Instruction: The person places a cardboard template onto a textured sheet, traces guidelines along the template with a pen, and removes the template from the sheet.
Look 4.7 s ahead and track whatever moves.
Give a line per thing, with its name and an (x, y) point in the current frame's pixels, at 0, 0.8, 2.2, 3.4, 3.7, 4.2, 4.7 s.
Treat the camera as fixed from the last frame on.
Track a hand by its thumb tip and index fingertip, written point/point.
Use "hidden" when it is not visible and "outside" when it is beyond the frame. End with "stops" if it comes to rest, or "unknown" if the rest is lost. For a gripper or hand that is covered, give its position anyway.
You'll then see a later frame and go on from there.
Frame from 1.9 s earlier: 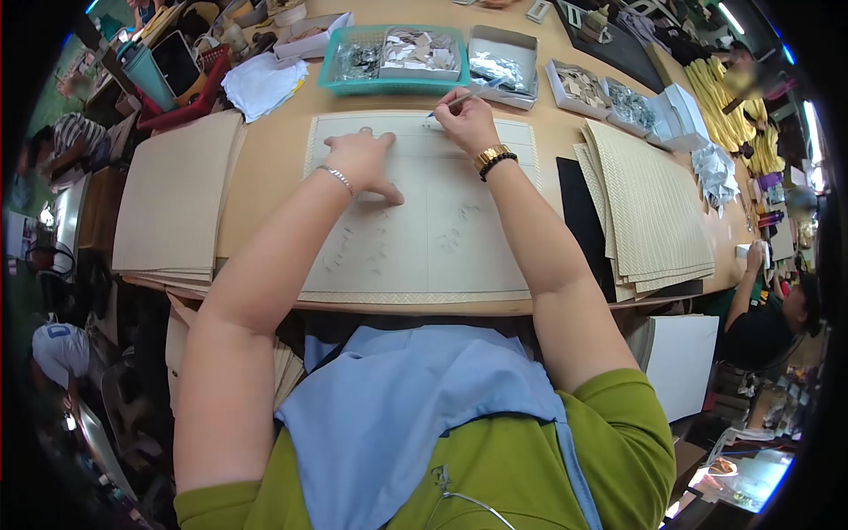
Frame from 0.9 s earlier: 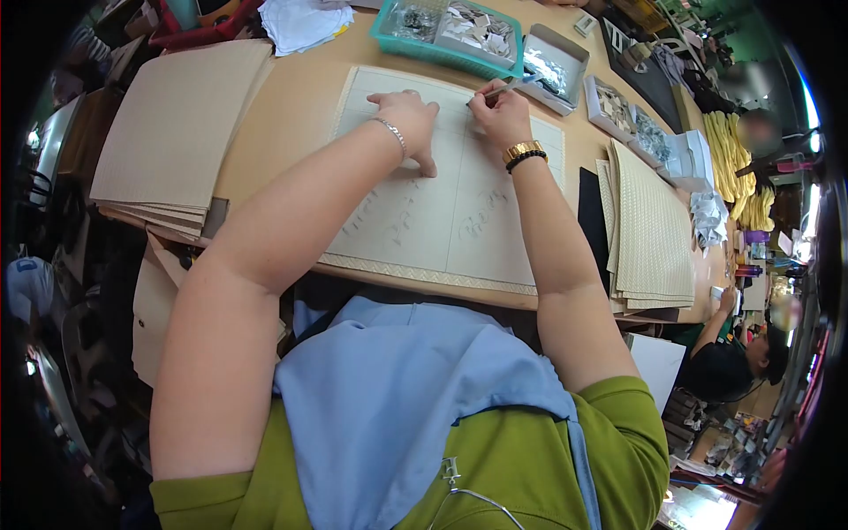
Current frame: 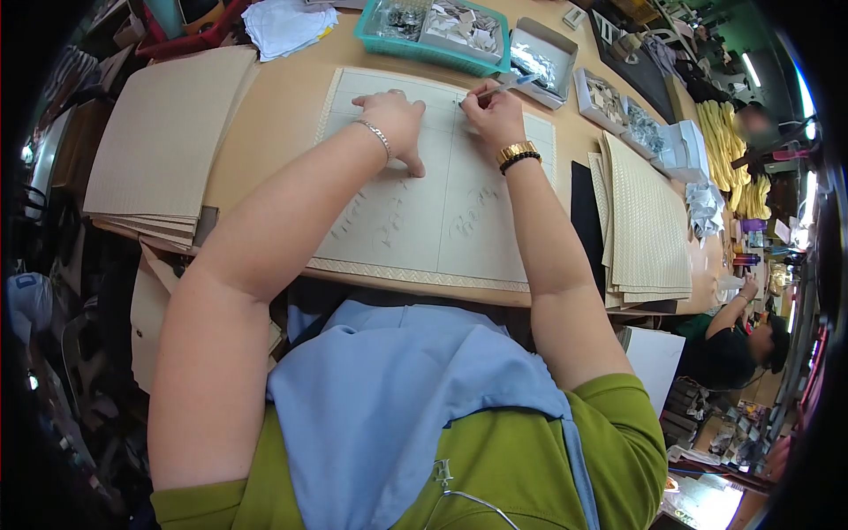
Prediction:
blue ballpoint pen: (498, 89) (500, 90) (452, 269) (548, 288) (491, 280) stops
right hand: (466, 97)/(473, 100) (466, 96)/(471, 98) (417, 274)/(416, 270) (510, 284)/(511, 283) (456, 280)/(458, 278) stops

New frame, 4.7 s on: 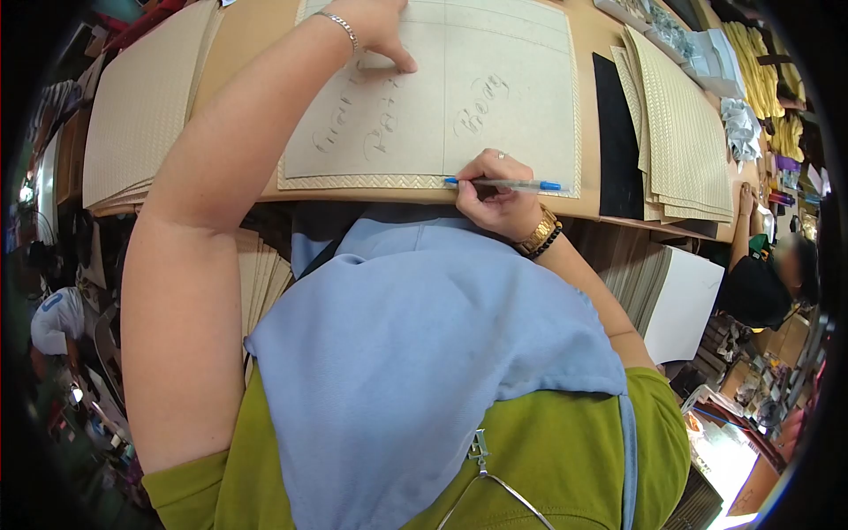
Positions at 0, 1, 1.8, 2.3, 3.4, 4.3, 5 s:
blue ballpoint pen: (504, 183) (576, 157) (575, 158) (566, 165) (582, 148) (665, 110) (690, 174)
cardboard template with handwriting: (435, 87) (436, 75) (431, 66) (417, 64) outside outside outside
cream woven-texture sheet: (435, 91) (435, 91) (435, 91) (435, 91) (431, 83) (515, 59) (691, 134)
left hand: (406, 70)/(386, 10) (341, 30)/(301, 7) (344, 24)/outside (300, 0)/outside (146, 64)/(168, 32) (151, 55)/(178, 29) (192, 16)/outside
right hand: (462, 183)/(466, 180) (553, 149)/(569, 127) (552, 149)/(567, 128) (545, 159)/(554, 138) (558, 138)/(578, 115) (663, 97)/(667, 84) (678, 164)/(691, 163)

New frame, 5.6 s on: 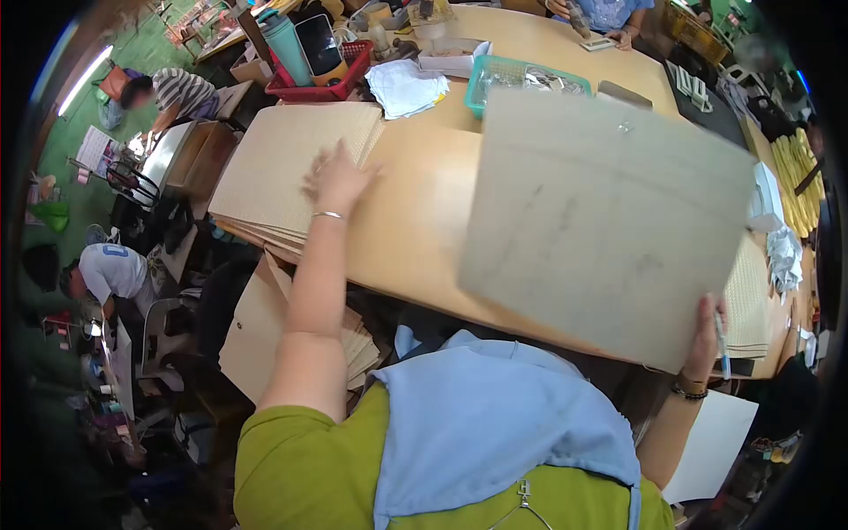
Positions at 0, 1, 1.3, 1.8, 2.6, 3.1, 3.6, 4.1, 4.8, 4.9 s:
blue ballpoint pen: (721, 339) (727, 337) (654, 302) (637, 291) (638, 226) stops
cardboard template with handwriting: (607, 228) (624, 250) (550, 245) (536, 237) stops
cream woven-texture sheet: (294, 166) (543, 237) (539, 234) (536, 236) stops
left hand: (373, 165)/(339, 143) (496, 225)/(482, 189) (457, 184)/(440, 155) unknown
right hand: (707, 300)/(704, 289) (716, 294)/(709, 285) (646, 269)/(655, 253) (627, 265)/(639, 249) (617, 223)/(631, 208) stops

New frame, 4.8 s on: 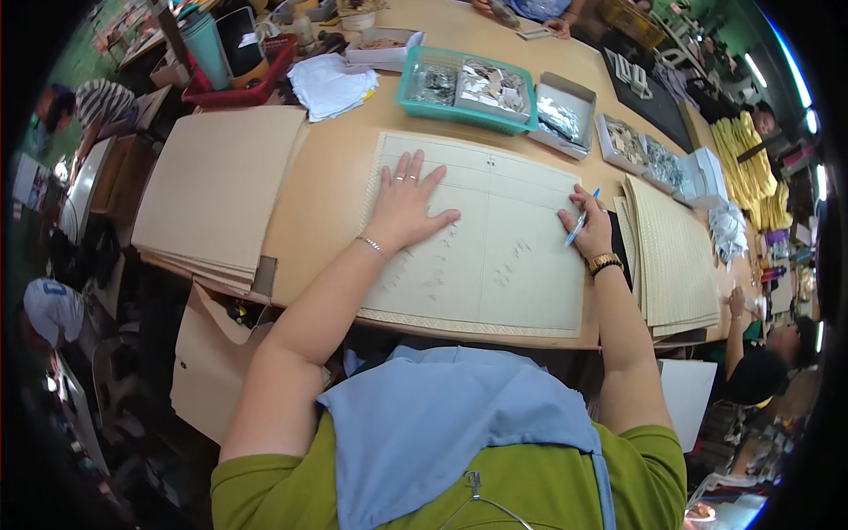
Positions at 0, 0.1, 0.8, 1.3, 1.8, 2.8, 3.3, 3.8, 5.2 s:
blue ballpoint pen: (582, 219) (583, 217) (526, 148) (523, 149) (522, 150) (527, 148) (525, 149) (443, 302) (598, 333)
right hand: (562, 214)/(574, 198) (564, 211)/(574, 196) (497, 155)/(502, 156) (494, 158)/(499, 159) (494, 158)/(499, 159) (500, 159)/(503, 159) (500, 159)/(503, 159) (412, 302)/(409, 298) (570, 331)/(572, 329)

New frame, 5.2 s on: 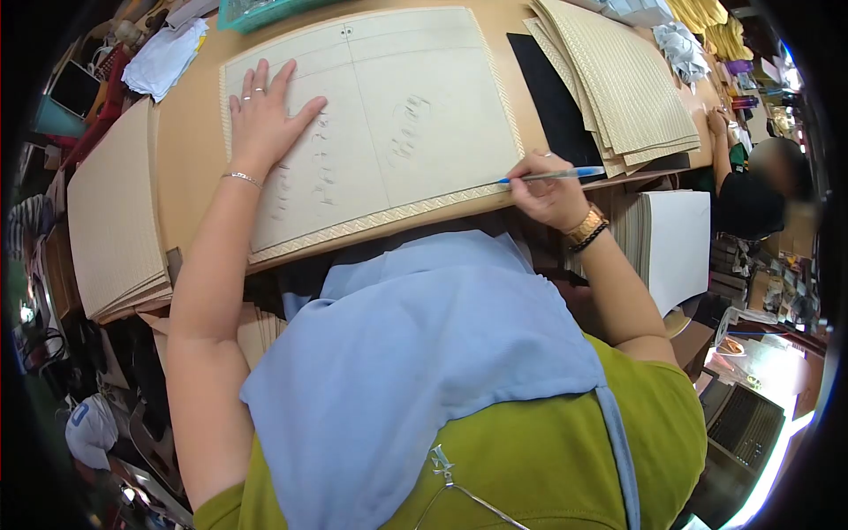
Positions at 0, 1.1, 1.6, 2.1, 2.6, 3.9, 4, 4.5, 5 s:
blue ballpoint pen: (550, 175) (446, 201) (443, 196) (532, 141) (527, 138) (515, 132) (498, 127) (735, 88) (646, 101)
cardboard template with handwriting: (371, 127) hidden hidden (365, 123) (383, 145) (324, 85) (296, 59) (281, 51) (321, 94)
cream woven-texture sheet: (371, 131) (371, 131) (371, 131) (371, 131) (371, 131) (371, 131) (375, 140) (627, 64) (622, 76)
right hand: (513, 182)/(515, 178) (409, 211)/(411, 209) (407, 211)/(411, 209) (510, 113)/(501, 105) (498, 129)/(508, 104) (494, 119)/(505, 105) (481, 120)/(490, 108) (720, 65)/(730, 68) (628, 86)/(646, 83)

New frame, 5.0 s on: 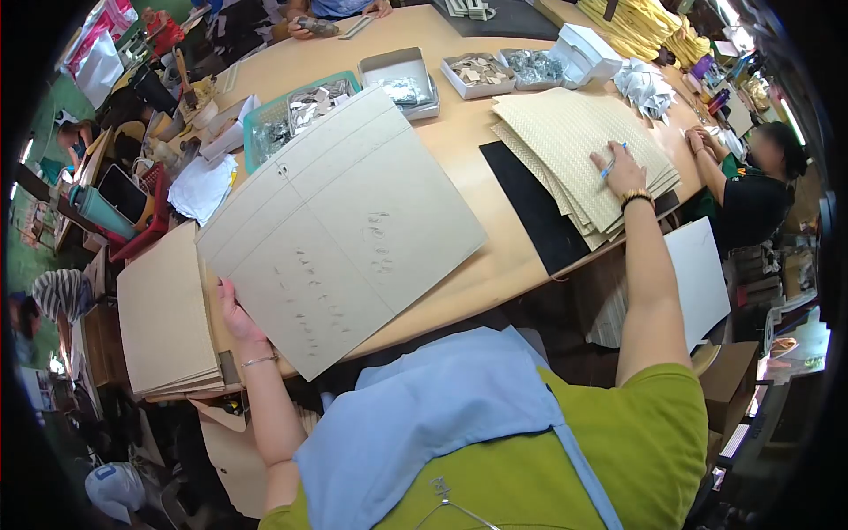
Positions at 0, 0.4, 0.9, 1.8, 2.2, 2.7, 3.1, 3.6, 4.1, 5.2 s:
blue ballpoint pen: (613, 162) (534, 233) (641, 202) (541, 210) (503, 220) (497, 213) (496, 221) (495, 195) (466, 166) (465, 166)
cardboard template with handwriting: (338, 228) (356, 244) (469, 110) (413, 231) (379, 236) (374, 238) (373, 240) (377, 242) (385, 239) (373, 243)
cream woven-texture sheet: (164, 313) (164, 313) (163, 319) (368, 249) (373, 244) (382, 248) stops
left hand: (224, 280)/(229, 260) (235, 259)/(239, 242) (208, 294)/(200, 296) (295, 249)/(269, 228) stops
right hand: (593, 156)/(610, 144) (494, 216)/(484, 201) (614, 163)/(599, 150) (509, 200)/(513, 179) (477, 209)/(486, 178) (472, 210)/(481, 178) (472, 216)/(482, 185) (472, 202)/(480, 178) (446, 174)/(452, 147) (446, 172)/(449, 150)

